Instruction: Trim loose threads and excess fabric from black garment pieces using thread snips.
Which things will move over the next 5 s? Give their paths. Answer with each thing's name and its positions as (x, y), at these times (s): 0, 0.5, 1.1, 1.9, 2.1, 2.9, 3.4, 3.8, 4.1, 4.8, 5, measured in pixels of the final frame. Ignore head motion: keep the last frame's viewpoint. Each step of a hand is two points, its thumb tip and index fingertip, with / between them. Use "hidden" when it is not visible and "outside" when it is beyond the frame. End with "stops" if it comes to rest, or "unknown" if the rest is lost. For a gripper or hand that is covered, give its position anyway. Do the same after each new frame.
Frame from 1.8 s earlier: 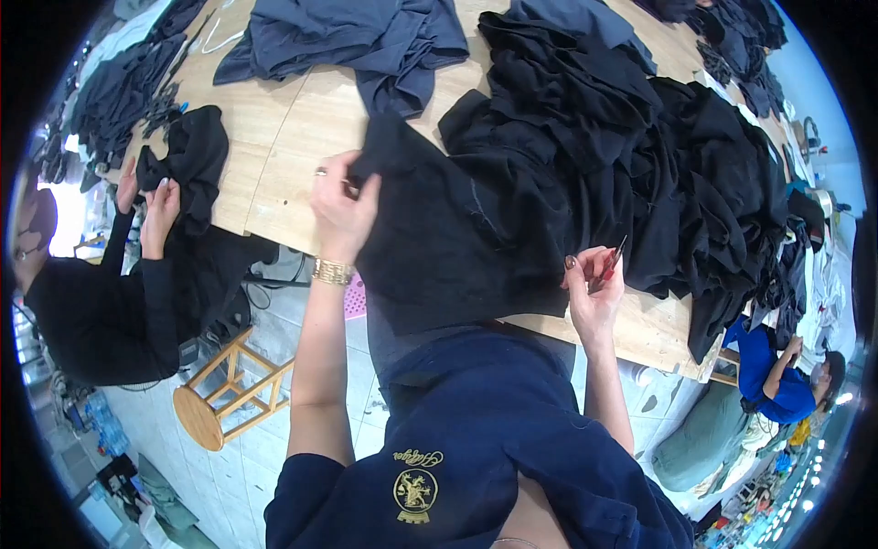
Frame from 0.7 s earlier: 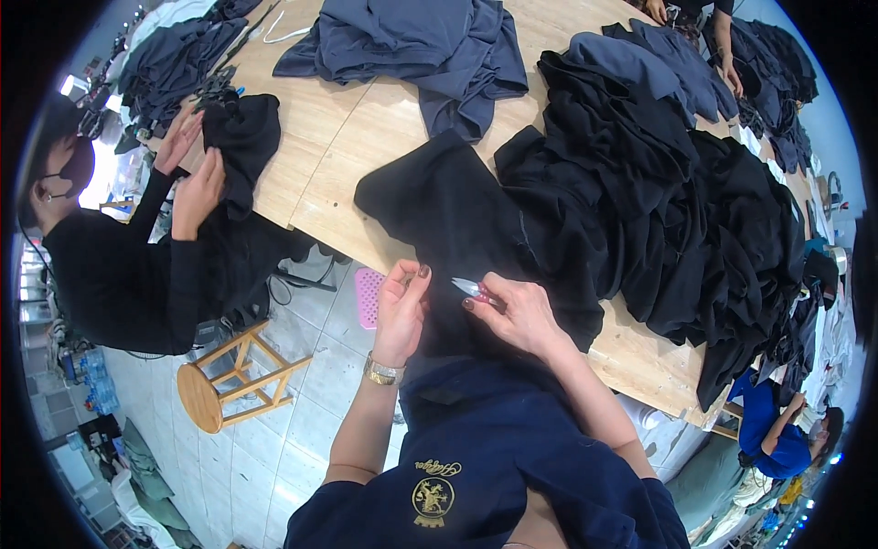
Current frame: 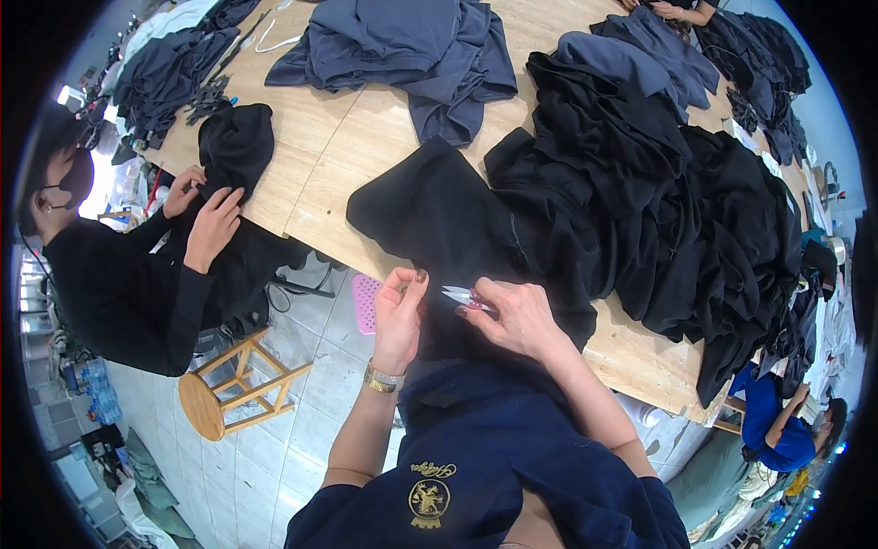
red-handled thread snips: (466, 298) (469, 293) (484, 270) (526, 271) (523, 272) (521, 244) (510, 271) (502, 286) (502, 285) (523, 270) (516, 271)
black garment piece: (466, 253) (468, 253) (472, 254) (483, 263) (481, 263) (494, 260) (499, 267) stops
left hand: (421, 273)/(419, 279) (423, 274)/(421, 280) (427, 278)/(424, 274) (440, 247)/(434, 242) (466, 272)/(453, 265) (461, 265)/(466, 274) (462, 252)/(452, 283) (463, 254)/(460, 281) (463, 253)/(465, 276) (468, 257)/(461, 286) (479, 267)/(459, 292)
right hand: (465, 311)/(490, 304) (465, 308)/(492, 303) (454, 307)/(483, 284) (503, 297)/(513, 289) (497, 300)/(510, 294) (484, 264)/(506, 262) (496, 286)/(519, 289) (495, 298)/(521, 300) (494, 298)/(519, 301) (504, 280)/(520, 292) (489, 283)/(498, 289)

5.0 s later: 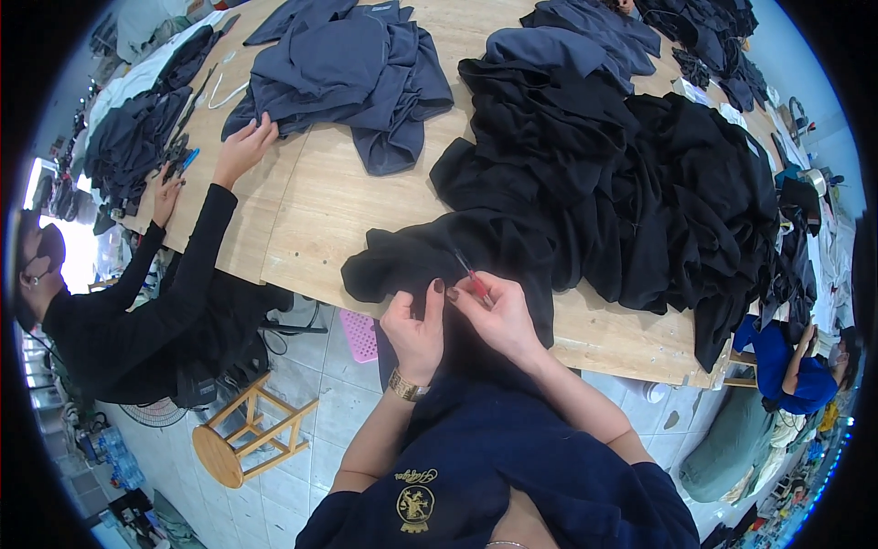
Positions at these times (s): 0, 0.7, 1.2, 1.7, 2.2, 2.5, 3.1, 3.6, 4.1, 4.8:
red-handled thread snips: (473, 279) (475, 298) (487, 266) (506, 219) (481, 295) (475, 300) (485, 291) (498, 267) (546, 252) (539, 221)
black garment piece: (458, 280) (458, 279) (460, 281) (468, 279) (470, 274) (466, 276) (466, 277) (464, 281) (482, 274) (492, 271)
left hand: (436, 282)/(423, 309) (428, 280)/(431, 299) (423, 256)/(415, 292) (457, 296)/(445, 307) (428, 260)/(438, 264) (434, 257)/(419, 282) (438, 265)/(417, 291) (431, 284)/(429, 293) (435, 263)/(444, 245) (509, 282)/(508, 280)
right hand: (448, 295)/(459, 300) (464, 313)/(490, 311) (468, 283)/(488, 282) (478, 237)/(494, 234) (480, 313)/(501, 298) (477, 316)/(502, 301) (480, 309)/(504, 295) (484, 285)/(509, 275) (528, 257)/(526, 263) (507, 235)/(526, 233)

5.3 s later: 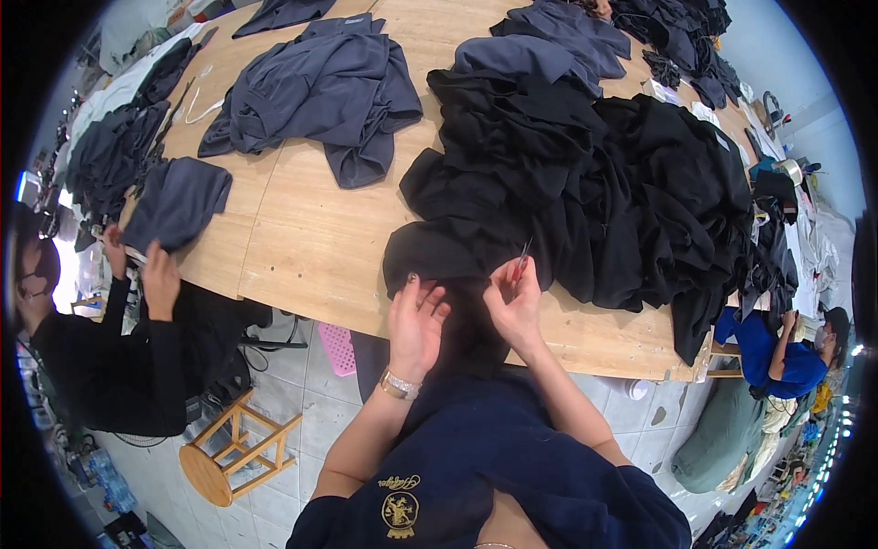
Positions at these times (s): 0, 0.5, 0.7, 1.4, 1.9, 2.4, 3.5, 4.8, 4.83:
red-handled thread snips: (520, 268) (510, 290) (489, 287) (457, 302) (457, 301) (470, 284) (484, 265) (450, 306) (450, 304)
left hand: (412, 277)/(419, 273) (385, 281)/(413, 269) (404, 288)/(432, 277) (388, 298)/(429, 285) (383, 302)/(428, 288) (407, 300)/(428, 292) (433, 298)/(442, 305) (419, 308)/(433, 302) (419, 308)/(433, 302)
right hand: (490, 281)/(508, 279) (490, 308)/(509, 301) (474, 302)/(497, 299) (453, 314)/(482, 308) (454, 315)/(483, 309) (458, 301)/(480, 302) (468, 290)/(468, 292) (449, 315)/(474, 309) (449, 315)/(474, 309)

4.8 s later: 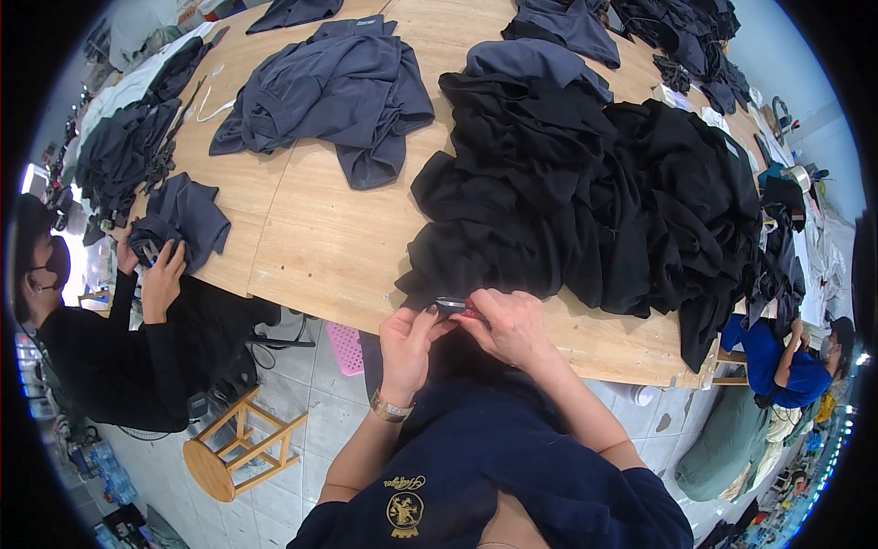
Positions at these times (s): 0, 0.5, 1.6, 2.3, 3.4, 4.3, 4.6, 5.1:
red-handled thread snips: (458, 306) (457, 307) (464, 296) (465, 303) (475, 287) (472, 289) (464, 293) (468, 302)
right hand: (458, 317)/(482, 312) (454, 319)/(481, 312) (456, 311)/(479, 301) (461, 318)/(483, 306) (459, 303)/(466, 300) (463, 304)/(461, 299) (466, 301)/(467, 293) (461, 313)/(480, 312)

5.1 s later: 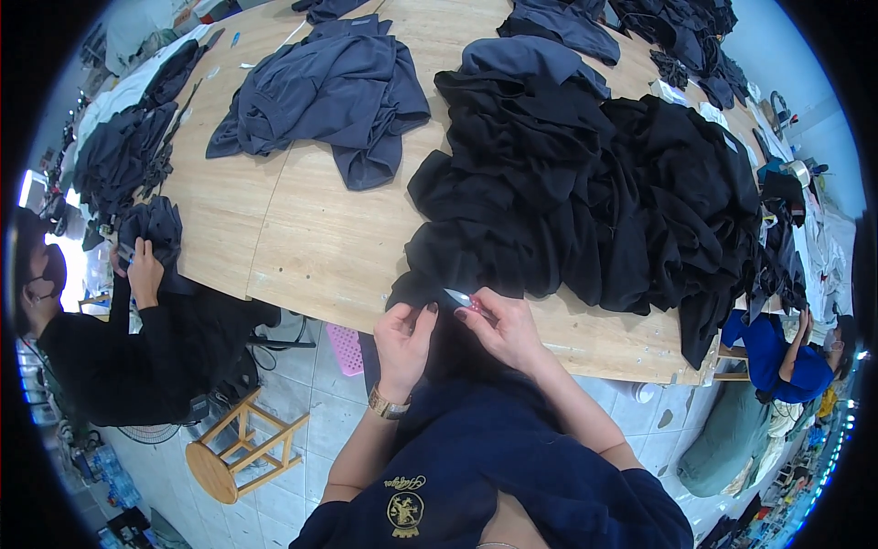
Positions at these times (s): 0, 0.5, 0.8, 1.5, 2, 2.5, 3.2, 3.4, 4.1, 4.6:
red-handled thread snips: (466, 302) (465, 299) (462, 293) (494, 241) (493, 241) (478, 259) (485, 287) (477, 284) (473, 284) (477, 265)
left hand: (432, 305)/(436, 303) (430, 307)/(428, 321) (422, 303)/(427, 319) (415, 288)/(430, 286) (427, 280)/(436, 283) (434, 281)/(440, 275) (419, 274)/(415, 259) (422, 274)/(418, 259) stops
right hand: (459, 314)/(478, 312) (458, 310)/(480, 308) (445, 315)/(466, 291) (466, 273)/(480, 261) (468, 268)/(480, 260) (456, 285)/(477, 271) (472, 307)/(496, 297) (474, 302)/(494, 290) (472, 300)/(496, 284) (473, 283)/(493, 272)

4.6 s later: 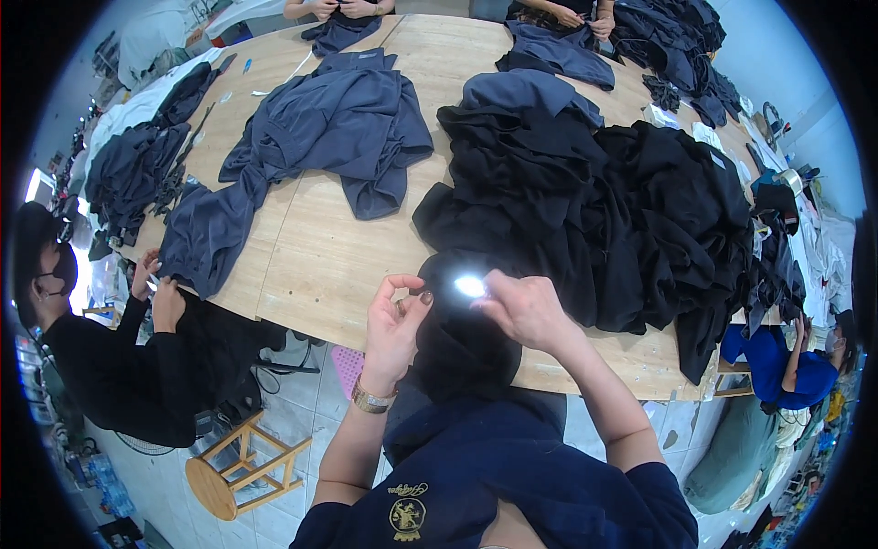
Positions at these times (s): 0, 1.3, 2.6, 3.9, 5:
red-handled thread snips: (476, 288) (502, 261) (462, 344) (471, 312) (492, 309)
left hand: (430, 298)/(421, 282) (440, 305)/(437, 295) stops
right hand: (473, 305)/(492, 295) (472, 272)/(487, 268) (469, 339)/(476, 330) (464, 321)/(483, 323) (467, 312)/(480, 302)

